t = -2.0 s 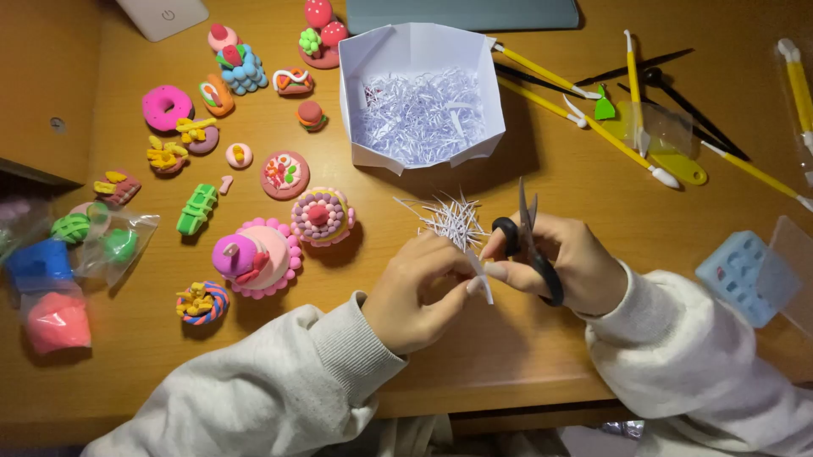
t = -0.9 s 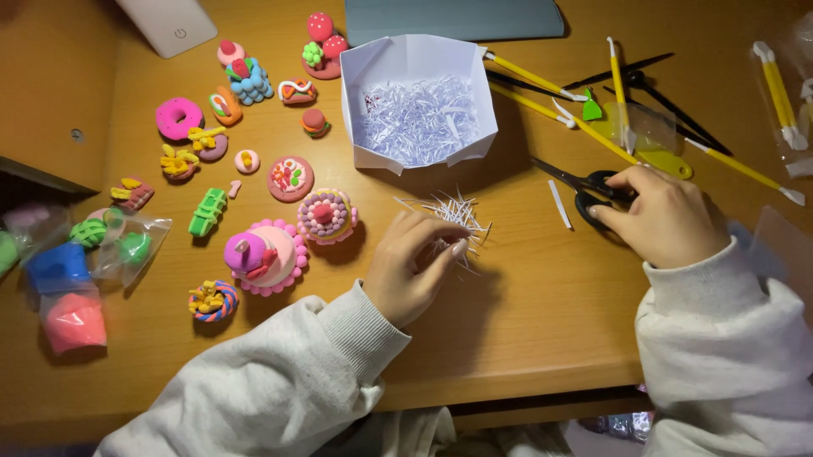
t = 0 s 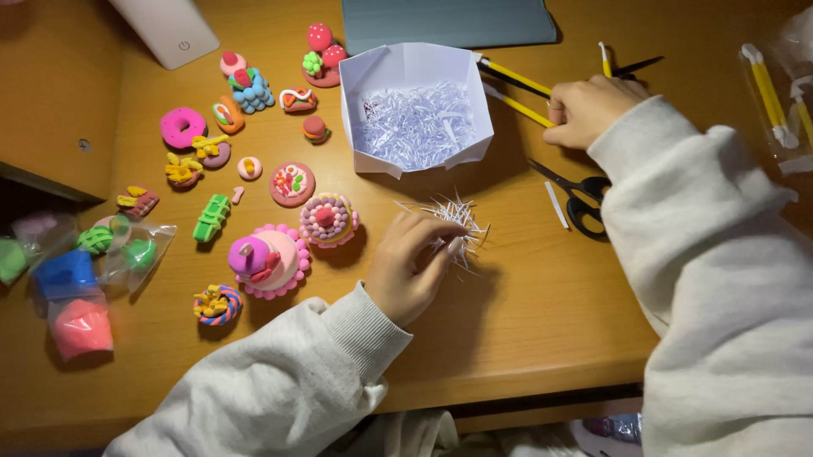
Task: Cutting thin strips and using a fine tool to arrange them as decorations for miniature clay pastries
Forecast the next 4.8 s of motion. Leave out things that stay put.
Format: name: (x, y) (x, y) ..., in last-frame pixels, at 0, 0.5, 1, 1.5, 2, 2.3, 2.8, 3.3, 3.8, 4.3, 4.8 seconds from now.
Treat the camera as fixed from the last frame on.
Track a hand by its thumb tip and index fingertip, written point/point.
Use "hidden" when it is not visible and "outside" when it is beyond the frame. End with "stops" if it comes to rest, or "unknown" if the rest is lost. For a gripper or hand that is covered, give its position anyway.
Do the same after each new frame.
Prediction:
yellow ball-tipped sculpting tool: (521, 108) (612, 126) (587, 147) stops
yellow blade-tipped sculpting tool: (607, 66) (607, 66) (607, 66) (607, 66) (623, 97) (657, 46) (574, 304) (526, 196) (532, 206) (534, 218) (566, 201)
left hand: (457, 240)/(467, 234) (461, 238)/(469, 232) (463, 239)/(472, 232) (466, 239)/(474, 232) (462, 244)/(472, 236) (462, 243)/(471, 235) (467, 245)/(485, 233) (457, 209)/(457, 167) (460, 239)/(455, 215) (480, 237)/(490, 215) (437, 257)/(484, 202)
right hand: (549, 136)/(559, 125) (620, 164)/(629, 157) (695, 97)/(709, 97) (739, 162)/(752, 147) (604, 99)/(621, 97) (646, 61)/(654, 52) (547, 305)/(553, 292) (514, 205)/(486, 195) (494, 229)/(494, 220) (500, 238)/(500, 242) (526, 230)/(534, 227)

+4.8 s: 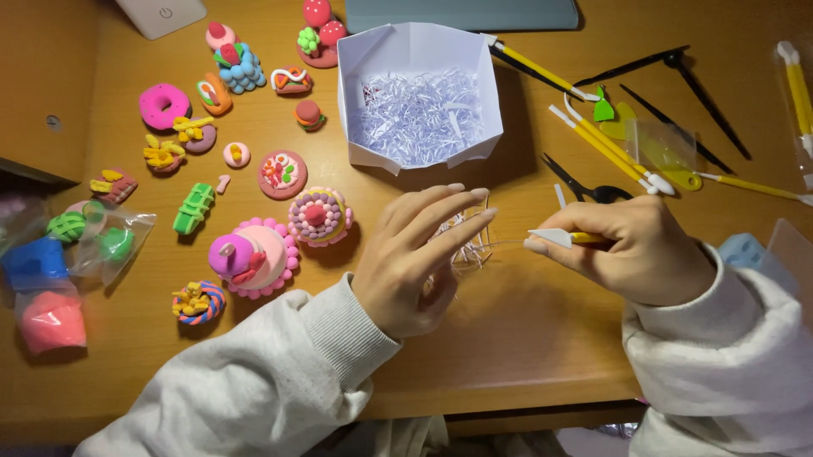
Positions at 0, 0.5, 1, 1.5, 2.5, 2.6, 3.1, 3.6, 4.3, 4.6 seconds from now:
yellow blade-tipped sculpting tool: (589, 237) (585, 238) (529, 248) (518, 248) (516, 258) (513, 248) (516, 248) (532, 220) stops
thin white paper sliver: (511, 242) (511, 239) (472, 207) (469, 224) (464, 231) (467, 229) (467, 228) hidden hidden hidden
left hand: (434, 268)/(489, 215) (474, 252)/(466, 251) (454, 227)/(450, 224) (466, 235)/(460, 234) (465, 238)/(459, 239) (468, 242)/(462, 241) (470, 242)/(463, 241) (434, 125)/(428, 143) (405, 138)/(429, 113) (464, 268)/(459, 232)
right hand: (533, 244)/(541, 241) (533, 241)/(532, 233) (511, 236)/(478, 212) (502, 238)/(477, 213) (495, 259)/(478, 218) (501, 245)/(485, 216) (497, 244)/(478, 214) (516, 208)/(502, 177) (516, 208)/(502, 173) (519, 203)/(509, 170)

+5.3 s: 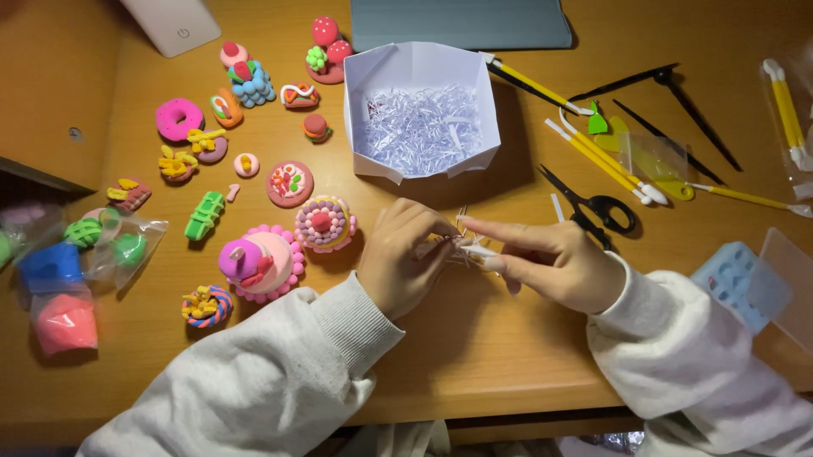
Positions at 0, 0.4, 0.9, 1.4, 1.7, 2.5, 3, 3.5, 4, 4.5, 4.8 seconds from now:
yellow blade-tipped sculpting tool: (511, 265) (542, 235) (539, 256) (541, 248) (515, 263) (544, 217) (544, 217) (533, 231) (531, 230) (544, 232) (545, 232)
thin white paper sliver: (462, 239) (491, 204) (487, 221) (482, 227) (474, 234) (481, 246) (482, 248) hidden hidden hidden hidden
left hand: (457, 240)/(452, 238) (463, 245)/(454, 242) (459, 235)/(471, 207) (466, 239)/(462, 233) (467, 237)/(461, 232) (474, 251)/(467, 245) (476, 252)/(474, 248) (422, 153)/(426, 118) (454, 240)/(440, 237) (450, 226)/(447, 224) (454, 227)/(451, 225)
right hand: (488, 263)/(468, 222) (527, 225)/(511, 192) (522, 253)/(505, 220) (527, 243)/(509, 211) (497, 257)/(478, 223) (536, 206)/(521, 174) (532, 204)/(519, 171) (519, 219)/(503, 188) (518, 219)/(502, 187) (531, 219)/(508, 183) (530, 221)/(510, 182)

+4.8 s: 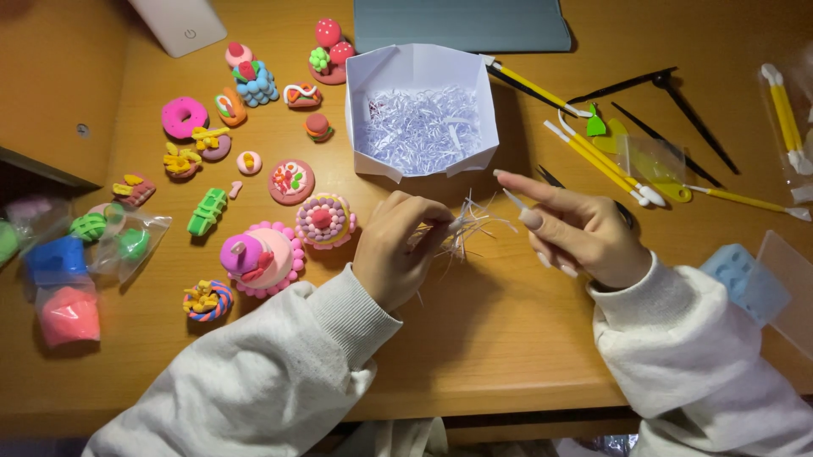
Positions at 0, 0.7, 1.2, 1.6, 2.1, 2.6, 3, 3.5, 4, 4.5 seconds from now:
yellow blade-tipped sculpting tool: (542, 228) (559, 225) (545, 241) (525, 238) (519, 248) (518, 248) (527, 237) (515, 257) (523, 251) (516, 260)
thin white paper sliver: (493, 221) (488, 200) (480, 216) (477, 234) (477, 227) (477, 226) (476, 204) (476, 232) (476, 225) (472, 223)
left hand: (453, 223)/(450, 221) (452, 220)/(466, 198) (463, 230)/(462, 226) (472, 243)/(470, 240) (472, 241)/(467, 237) (474, 238)/(467, 235) (459, 218)/(459, 201) (480, 237)/(478, 234) (470, 239)/(469, 237) (468, 232)/(467, 227)
right hand: (528, 217)/(508, 179) (548, 215)/(523, 181) (535, 234)/(509, 201) (504, 228)/(487, 196) (498, 242)/(482, 208) (505, 243)/(488, 209) (514, 227)/(501, 194) (497, 249)/(477, 222) (505, 240)/(487, 212) (502, 251)/(480, 207)

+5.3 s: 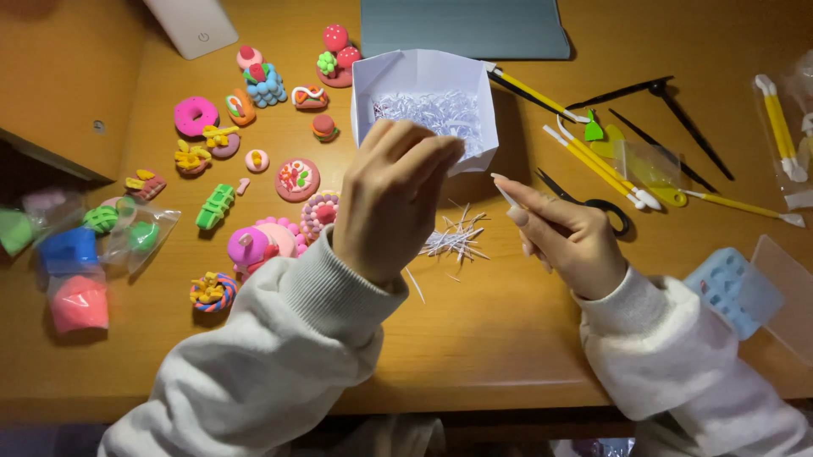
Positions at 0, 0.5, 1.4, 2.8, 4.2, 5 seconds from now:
yellow blade-tipped sculpting tool: (528, 225) (530, 226) (533, 224) (527, 245) (512, 244) (518, 240)
left hand: (450, 151)/(460, 151) (470, 202)/(474, 191) (454, 219)/(445, 222) (462, 228)/(462, 224) stops
right hand: (516, 212)/(504, 182) (518, 215)/(505, 186) (523, 214)/(502, 179) (515, 240)/(496, 208) (498, 235)/(481, 209) (504, 231)/(489, 192)

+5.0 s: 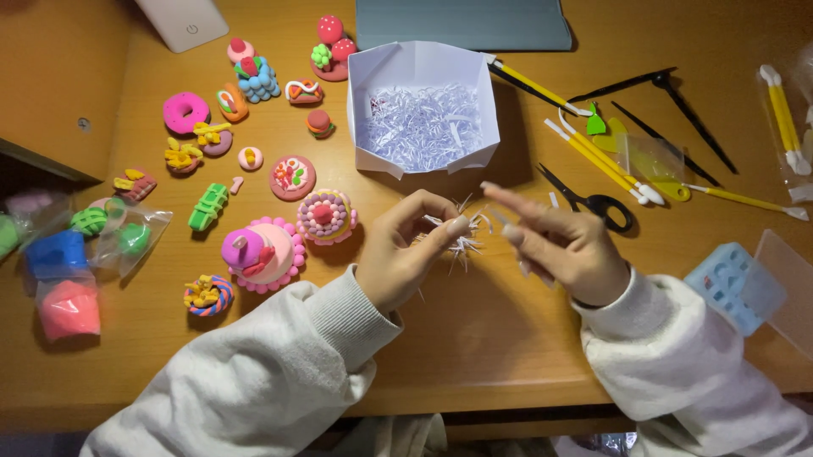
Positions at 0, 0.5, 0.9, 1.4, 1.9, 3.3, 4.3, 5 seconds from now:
yellow blade-tipped sculpting tool: (523, 242) (530, 236) (537, 214) (533, 223) (517, 228) (511, 237) (511, 245) (518, 235)
left hand: (466, 224)/(463, 222) (475, 228)/(471, 227) (474, 230)/(469, 229) (407, 147)/(427, 98) (442, 207)/(432, 208) (477, 220)/(470, 212) (474, 222)/(465, 216) (467, 216)/(460, 211)
right hand: (508, 234)/(493, 193) (513, 226)/(506, 178) (527, 201)/(519, 166) (521, 212)/(509, 175) (505, 219)/(489, 179) (498, 227)/(488, 197) (500, 238)/(481, 208) (506, 228)/(487, 194)

